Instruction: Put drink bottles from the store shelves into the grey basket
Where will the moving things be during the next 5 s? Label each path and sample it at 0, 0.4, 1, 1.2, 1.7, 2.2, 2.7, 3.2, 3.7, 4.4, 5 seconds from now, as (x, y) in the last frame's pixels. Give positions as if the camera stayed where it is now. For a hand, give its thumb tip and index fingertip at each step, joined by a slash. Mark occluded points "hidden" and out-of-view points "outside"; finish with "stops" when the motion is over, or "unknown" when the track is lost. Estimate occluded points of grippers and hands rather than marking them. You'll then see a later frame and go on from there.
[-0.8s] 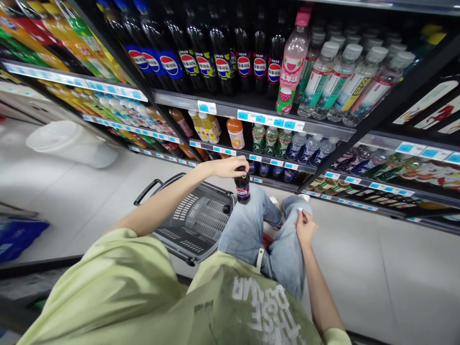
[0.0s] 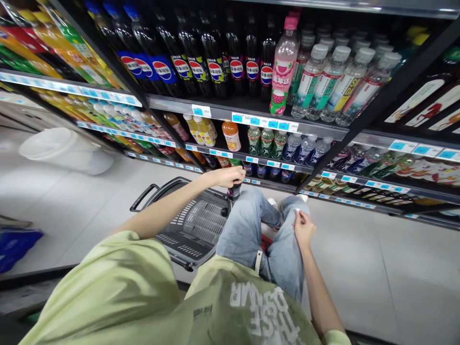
black Pepsi bottle with pink label: (236, 188) (242, 193) (240, 194) (239, 193) (237, 190) (236, 191) (231, 193) (220, 199) (213, 220) (228, 217) hidden
left hand: (231, 182)/(233, 183) (235, 184)/(234, 185) (240, 181)/(244, 180) (243, 174)/(242, 176) (240, 171)/(237, 172) (227, 178)/(233, 177) (218, 184)/(226, 183) (210, 199)/(210, 197) (208, 218)/(207, 216) (229, 220)/(226, 221) unknown
right hand: (298, 211)/(297, 211) (298, 211)/(298, 211) (298, 211)/(297, 211) (298, 211)/(298, 211) (298, 211)/(298, 211) (298, 212)/(298, 211) (298, 212)/(299, 211) (298, 212)/(299, 212) (296, 215)/(299, 215) (299, 214)/(305, 216) (298, 214)/(302, 216)

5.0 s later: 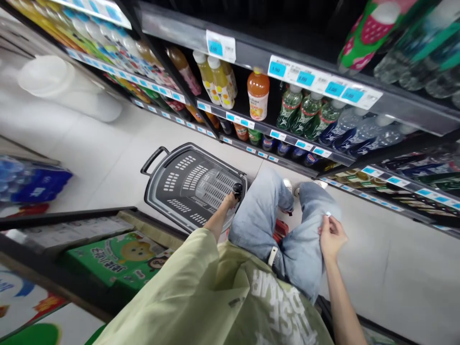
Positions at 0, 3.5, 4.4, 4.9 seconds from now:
black Pepsi bottle with lime label: hidden (242, 203) (246, 188) (251, 190)
right hand: (325, 216)/(326, 215) (323, 219)/(317, 214) (326, 218)/(322, 212) (327, 218)/(323, 212)

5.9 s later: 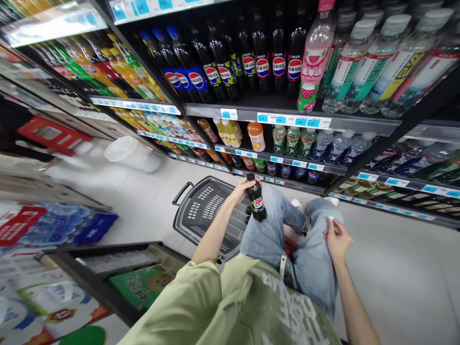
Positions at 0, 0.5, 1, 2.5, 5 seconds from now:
black Pepsi bottle with lime label: (256, 198) (258, 199) (260, 197) (256, 198) (265, 199)
left hand: (256, 182)/(258, 182) (260, 178)/(261, 179) (261, 172)/(260, 177) (256, 177)/(260, 178) (270, 178)/(267, 182)

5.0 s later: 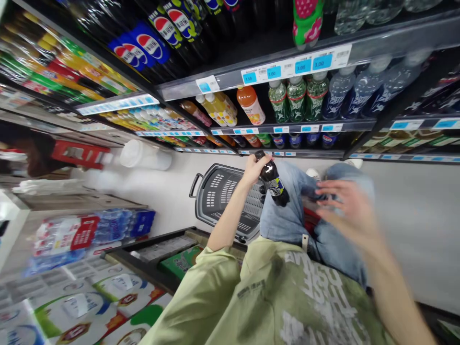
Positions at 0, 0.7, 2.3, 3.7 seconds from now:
black Pepsi bottle with lime label: (272, 180) (284, 196) (247, 186) (254, 186)
left hand: (273, 155)/(272, 160) (285, 163)/(282, 170) (249, 190)/(247, 186) (252, 183)/(249, 183)

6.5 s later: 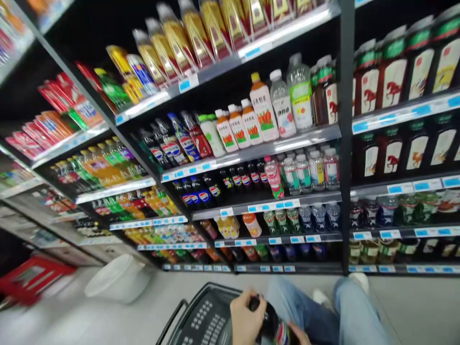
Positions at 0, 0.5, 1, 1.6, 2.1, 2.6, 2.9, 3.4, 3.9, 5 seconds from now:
black Pepsi bottle with lime label: (273, 327) (284, 329) (273, 322) (265, 320) (265, 322) (266, 324) (257, 326) (261, 328) (262, 329) (260, 306)
left hand: (260, 296)/(258, 309) (270, 283)/(271, 291) (251, 285)/(254, 291) (242, 280)/(242, 292) (245, 286)/(246, 294) (246, 285)/(247, 295) (240, 292)/(240, 302) (244, 292)/(245, 301) (244, 291)/(245, 301) (241, 294)/(237, 301)

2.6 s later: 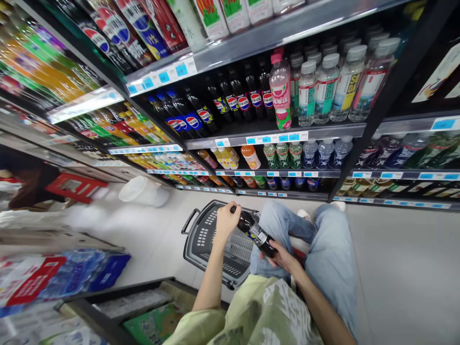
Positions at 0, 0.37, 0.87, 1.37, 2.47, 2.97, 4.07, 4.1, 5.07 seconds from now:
black Pepsi bottle with lime label: (254, 232) (246, 232) (250, 233) (251, 234) (248, 220) (225, 214) (248, 237) stops
left hand: (239, 205)/(239, 212) (233, 210)/(233, 216) (237, 210)/(237, 215) (237, 209)/(238, 215) (234, 211)/(231, 215) (231, 223)/(226, 227) (262, 251)/(259, 248) (262, 251)/(259, 248) unknown
right hand: (268, 241)/(261, 244) (258, 260)/(257, 245) (258, 261)/(262, 246) unknown

